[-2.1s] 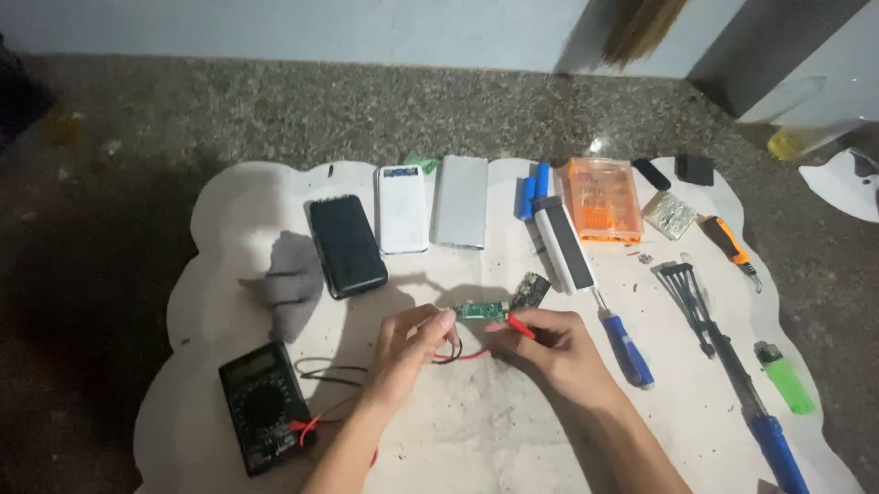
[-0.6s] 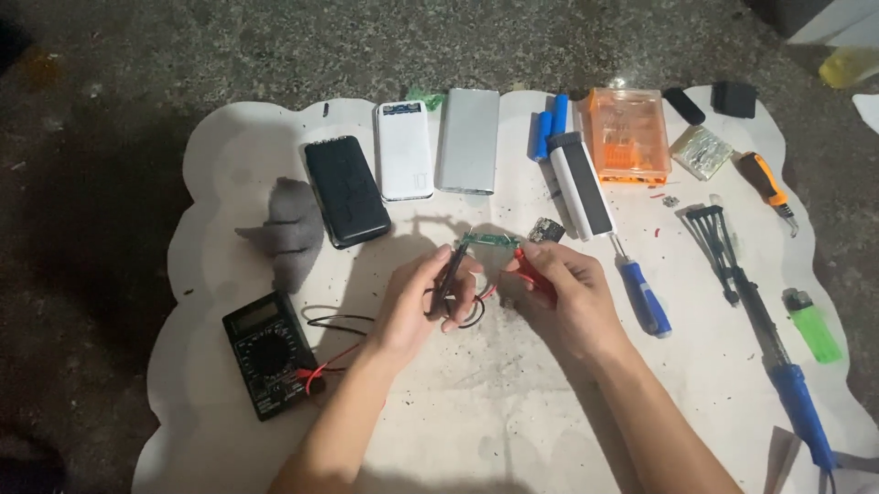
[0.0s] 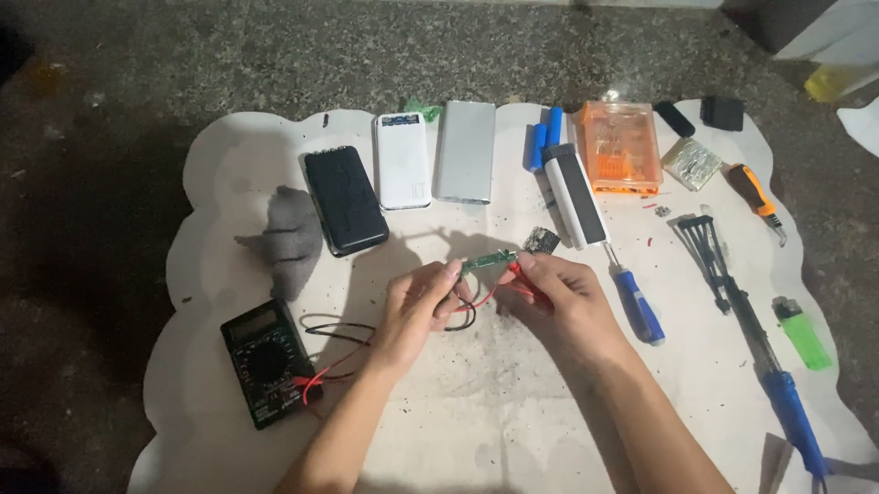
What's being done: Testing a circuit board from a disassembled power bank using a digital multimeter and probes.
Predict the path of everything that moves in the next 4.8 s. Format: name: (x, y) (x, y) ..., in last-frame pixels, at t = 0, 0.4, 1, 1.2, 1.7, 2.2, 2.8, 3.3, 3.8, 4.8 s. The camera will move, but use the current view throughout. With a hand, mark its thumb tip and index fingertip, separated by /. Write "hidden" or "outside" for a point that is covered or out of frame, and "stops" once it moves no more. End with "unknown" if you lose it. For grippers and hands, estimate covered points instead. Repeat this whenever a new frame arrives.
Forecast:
green circuit board: (489, 261) (488, 272) (487, 282) (494, 283) (505, 279) (496, 301) (496, 326) (506, 326) (500, 325) (499, 316)
red multimeter probe: (525, 280) (527, 298) (523, 306) (527, 307) hidden hidden (538, 315) (542, 317) (542, 316) (533, 305)
black multimeter probe: (450, 284) (451, 291) (437, 297) (432, 299) (436, 299) (434, 305) (437, 313) stops
left hand: (455, 264)/(472, 291) (463, 268)/(476, 304) (461, 276)/(471, 309) (470, 285)/(471, 309) (471, 289)/(452, 320) (473, 294)/(450, 327) (485, 325)/(453, 337) (486, 329)/(458, 343) (489, 334)/(454, 344) (482, 316)/(464, 339)
right hand: (515, 253)/(496, 281) (519, 256)/(501, 289) (515, 275)/(510, 314) (514, 277)/(509, 315) (518, 283)/(508, 319) (519, 300)/(503, 326) (518, 326)/(519, 346) (520, 332)/(515, 339) (517, 329)/(516, 342) (525, 308)/(527, 336)

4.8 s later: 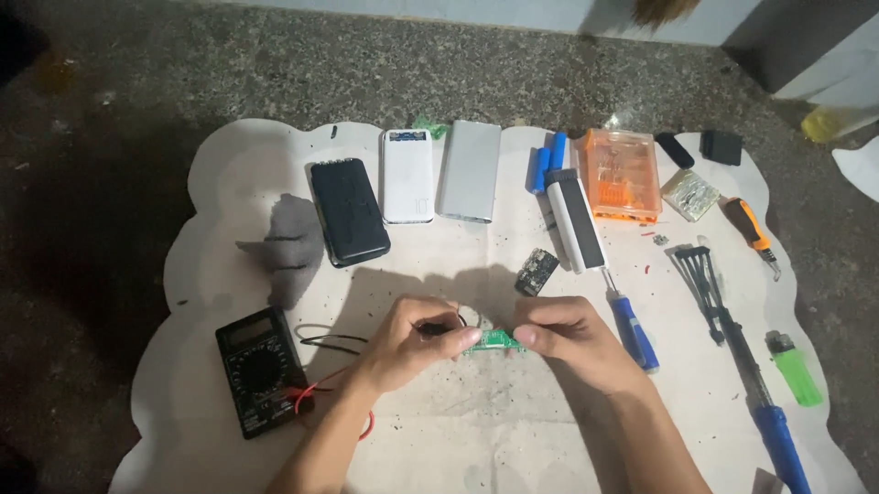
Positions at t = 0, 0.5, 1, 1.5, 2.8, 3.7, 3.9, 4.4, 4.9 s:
green circuit board: (496, 339) (495, 302) (468, 291) stops
red multimeter probe: (529, 326) (525, 321) (542, 291) (535, 293) (529, 310) (531, 306) (530, 304) (530, 306) (514, 304)
black multimeter probe: (434, 329) (452, 311) (434, 302) (457, 317) (427, 301) (423, 302) (423, 301) (422, 302) (431, 303)
left hand: (478, 335)/(458, 357) (461, 298)/(470, 335) (458, 283)/(445, 318) (480, 318)/(460, 312) (445, 290)/(439, 289) (452, 284)/(440, 293) (454, 286)/(438, 293) (452, 284)/(436, 295) (457, 290)/(446, 299)
right hand: (520, 329)/(521, 357) (540, 287)/(498, 329) (528, 279)/(522, 281) (519, 294)/(509, 276) (514, 310)/(509, 298) (516, 306)/(510, 296) (518, 305)/(513, 295) (518, 305)/(509, 295) (499, 303)/(493, 295)

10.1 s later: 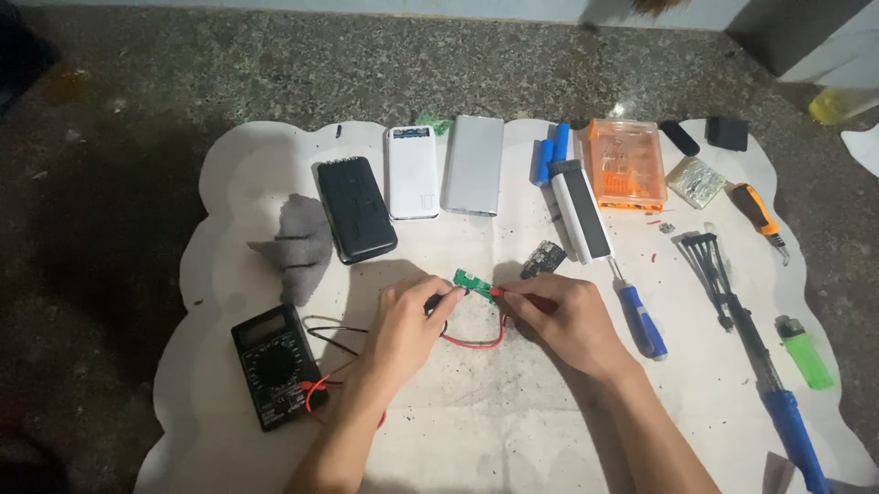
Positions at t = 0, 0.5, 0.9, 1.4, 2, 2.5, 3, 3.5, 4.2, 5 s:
black multimeter probe: (433, 302) (432, 304) (432, 303) (435, 305) (420, 291) stops
left hand: (460, 294)/(452, 302) (458, 296)/(452, 303) (462, 296)/(452, 304) (465, 295)/(453, 304) (448, 278)/(436, 291) stops
right hand: (510, 299)/(503, 292) (508, 301)/(502, 292) (507, 299)/(500, 288) (508, 298)/(503, 289) (509, 298)/(504, 290) (508, 299)/(503, 290) (509, 298)/(504, 290) (530, 298)/(521, 291) (522, 310)/(515, 303) (521, 315)/(513, 305)

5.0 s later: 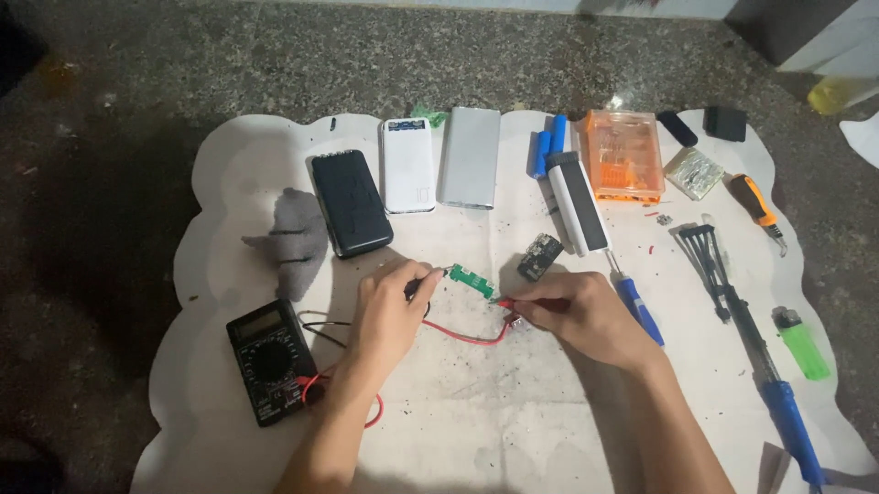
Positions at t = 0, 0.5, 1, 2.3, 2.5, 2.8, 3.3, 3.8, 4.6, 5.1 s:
green circuit board: (471, 280) (471, 280) (471, 280) (466, 289) (466, 288) (460, 329) (460, 329) (458, 328) (471, 290) (471, 291)
red multimeter probe: (536, 303) (538, 300) (537, 303) (536, 303) (535, 304) (534, 306) (531, 314) (493, 327) (515, 293) (515, 292)
black multimeter probe: (413, 287) (415, 289) (413, 288) (400, 295) (398, 295) (401, 299) (400, 312) (398, 317) (412, 300) (413, 298)
left hand: (445, 275)/(434, 284) (443, 273)/(434, 285) (444, 276)/(431, 285) (424, 288)/(425, 296) (424, 290)/(424, 297) (425, 295)/(425, 300) (424, 314)/(425, 319) (422, 323)/(424, 328) (439, 296)/(439, 299) (437, 292)/(437, 294)
right hand: (520, 309)/(512, 299) (520, 306)/(510, 295) (525, 312)/(509, 299) (522, 311)/(509, 298) (522, 313)/(509, 300) (523, 314)/(512, 301) (513, 324)/(497, 311) (477, 351)/(484, 326) (501, 309)/(501, 294) (499, 308)/(501, 292)

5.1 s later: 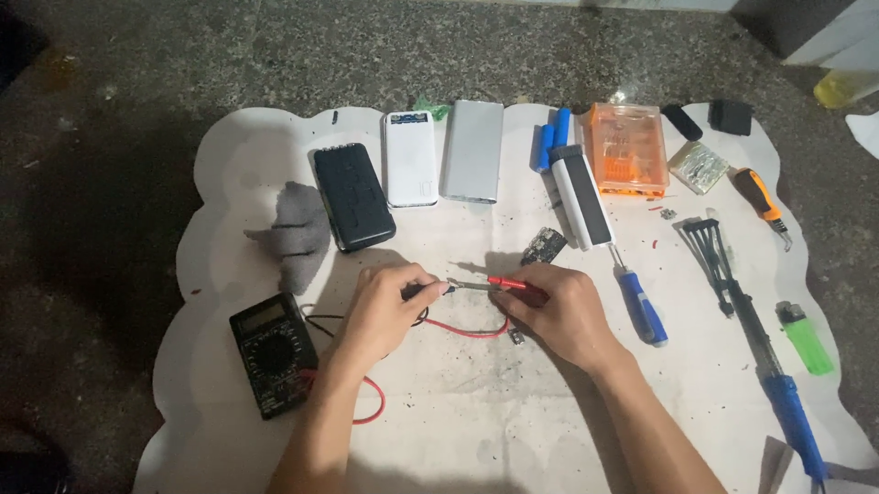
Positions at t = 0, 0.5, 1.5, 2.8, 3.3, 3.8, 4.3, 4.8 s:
red multimeter probe: (516, 285) (517, 284) (516, 270) (538, 271) (539, 286) stops
black multimeter probe: (415, 291) (415, 288) (417, 285) (415, 288) (419, 290) (421, 291) (421, 293) (458, 298)
left hand: (438, 285)/(438, 288) (435, 284)/(435, 289) (441, 284)/(436, 288) (439, 282)/(435, 288) (444, 286)/(442, 289) (445, 284)/(444, 289) (445, 286)/(444, 293) (482, 288)/(476, 292)
right hand: (501, 301)/(503, 285) (501, 294)/(508, 290) (500, 279)/(516, 283) (538, 256)/(530, 263) (531, 280)/(541, 278) stops

